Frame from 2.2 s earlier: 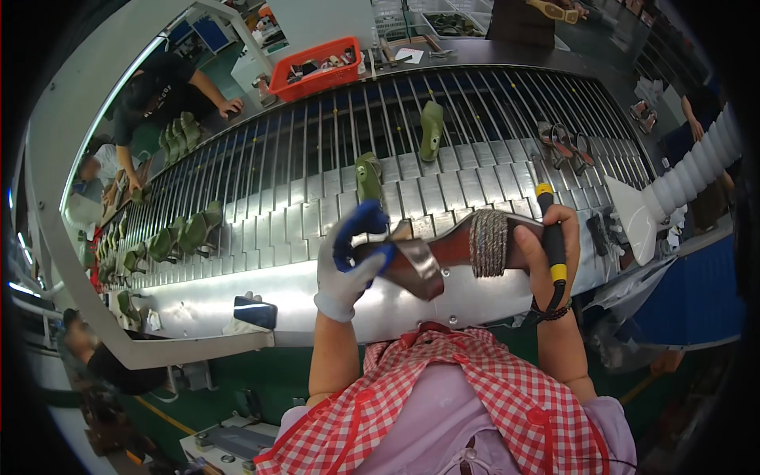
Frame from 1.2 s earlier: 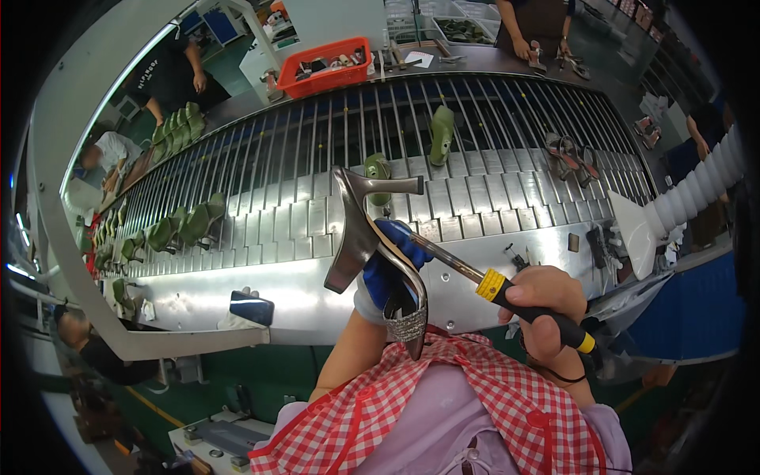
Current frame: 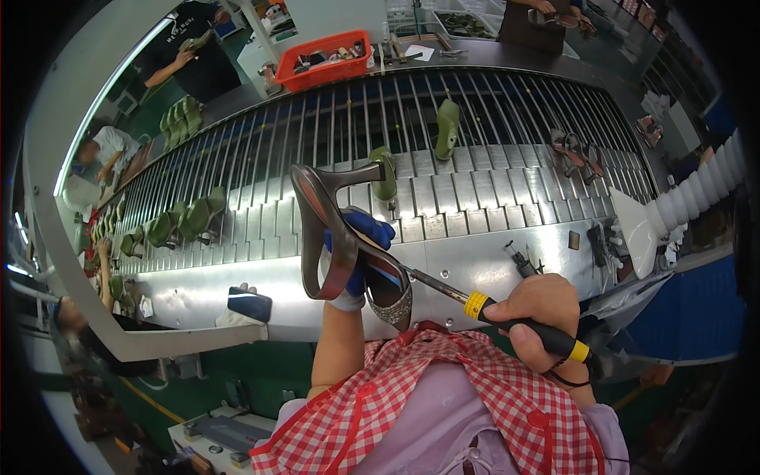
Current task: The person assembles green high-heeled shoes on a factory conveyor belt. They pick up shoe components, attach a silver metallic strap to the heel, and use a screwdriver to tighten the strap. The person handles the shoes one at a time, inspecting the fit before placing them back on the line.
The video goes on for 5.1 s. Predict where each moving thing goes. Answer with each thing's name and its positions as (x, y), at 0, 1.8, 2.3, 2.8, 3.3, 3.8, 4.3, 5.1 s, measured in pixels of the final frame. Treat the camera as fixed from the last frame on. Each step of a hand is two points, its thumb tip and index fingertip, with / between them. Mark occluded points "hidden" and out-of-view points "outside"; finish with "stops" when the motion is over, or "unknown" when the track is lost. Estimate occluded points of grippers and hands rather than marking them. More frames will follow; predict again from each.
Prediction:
metallic high-heeled sandal with glitter strap: (350, 243) (444, 273) (431, 272) (427, 272) (446, 173) (417, 169) (424, 175) (424, 175)
metallic high-heeled sandal with glitter strap: (384, 178) (384, 178) (384, 178) (384, 178) (384, 178) (384, 178) (371, 191) (284, 234)
green plastic shoe last: (384, 171) (384, 171) (384, 171) (384, 171) (384, 171) (384, 171) (381, 182) (293, 231)
left hand: (329, 229)/(366, 225) (415, 282)/(431, 249) (392, 273)/(379, 239) (383, 268)/(377, 237) (344, 256)/(335, 233) (317, 276)/(311, 260) (316, 273)/(315, 258) (292, 241)/(324, 222)
right hand: (513, 332)/(496, 313) (464, 278)/(454, 241) (474, 280)/(477, 257) (458, 279)/(456, 250) (465, 183)/(461, 186) (400, 201)/(411, 174) (387, 186)/(392, 186) (361, 283)/(355, 267)

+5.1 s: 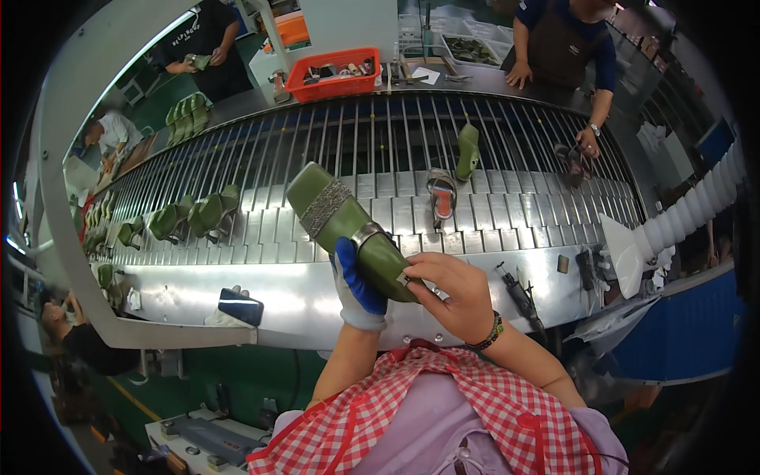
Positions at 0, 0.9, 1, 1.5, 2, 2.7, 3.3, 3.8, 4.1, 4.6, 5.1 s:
metallic high-heeled sandal with glitter strap: (347, 233) (329, 243) (328, 242) (335, 245) (337, 250) (378, 275) (340, 217) (378, 212) (356, 221) (359, 221) (358, 231)
green plastic shoe last: (350, 232) (327, 247) (329, 248) (341, 253) (336, 258) (358, 299) (323, 225) (375, 222) (346, 234) (356, 231) (340, 247)
left hand: (334, 243)/(363, 228) (322, 261)/(321, 236) (324, 257)/(318, 235) (322, 254)/(330, 234) (311, 249)/(360, 236) (362, 261)/(414, 269) (328, 235)/(347, 211) (331, 224)/(348, 236) (310, 232)/(324, 263) (310, 228)/(316, 256) (332, 247)/(327, 236)
right hand: (414, 286)/(413, 270) (402, 297)/(410, 287) (402, 295)/(407, 285) (402, 299)/(407, 291) (431, 302)/(428, 292) (391, 248)/(389, 228) (388, 305)/(393, 244) (413, 262)/(415, 227) (385, 277)/(391, 245) (385, 289)/(399, 251) (379, 317)/(374, 275)

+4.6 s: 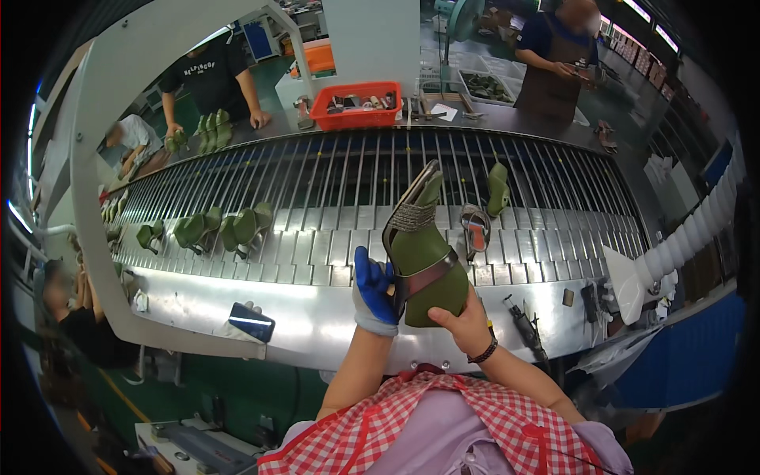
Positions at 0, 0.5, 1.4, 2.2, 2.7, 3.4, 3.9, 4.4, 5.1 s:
metallic high-heeled sandal with glitter strap: (410, 247) (409, 256) (395, 248) (399, 229) (300, 187) (344, 259) (446, 254) (459, 237) (386, 245)
green plastic shoe last: (425, 253) (422, 262) (407, 263) (407, 246) (394, 290) (462, 161) stops
left hand: (361, 251)/(366, 278) (380, 270)/(376, 260) (348, 256)/(358, 265) (358, 225)/(354, 249) (267, 200)/(282, 194) (316, 267)/(318, 289) (404, 245)/(391, 269) (421, 296)/(407, 231) (418, 293)/(412, 258)
right hand: (431, 310)/(441, 277) (425, 335)/(420, 297) (419, 335)/(401, 315) (406, 305)/(399, 299) (406, 335)/(401, 337) (416, 231)/(417, 224) (445, 246)/(431, 240) (462, 228)/(455, 226) (428, 278)/(418, 261)

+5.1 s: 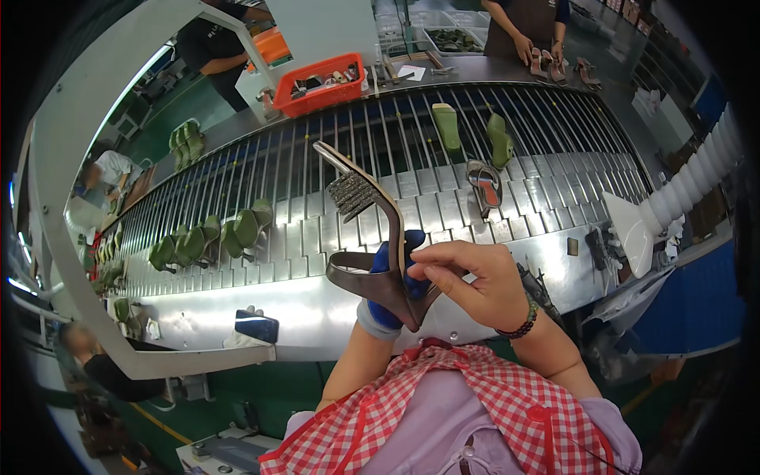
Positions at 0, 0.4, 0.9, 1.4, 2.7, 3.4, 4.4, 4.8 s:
metallic high-heeled sandal with glitter strap: (484, 188) (484, 188) (484, 188) (486, 176) (445, 178) stops
metallic high-heeled sandal with glitter strap: (382, 232) (388, 221) (411, 207) (422, 189) stops
black and yellow screwdriver-like tool: (494, 293) (494, 293) (494, 293) (494, 293) (494, 293) (494, 293) (478, 297) (519, 289)
black corded rotary tool: (534, 289) (534, 289) (534, 289) (534, 289) (524, 283) (561, 263) (559, 274) (559, 274)
left hand: (425, 277)/(412, 240) (395, 246)/(405, 229) (378, 254)/(357, 242) (379, 278)/(365, 262) (370, 278)/(357, 265) (368, 279)/(355, 266) (363, 279)/(350, 266) (362, 279)/(348, 266)
right hand: (431, 271)/(417, 254) (422, 275)/(420, 235) (421, 217)/(422, 213) (487, 203)/(495, 187) (525, 295)/(540, 287) (546, 280)/(561, 265) (479, 326)/(490, 317) (523, 316)/(530, 310)

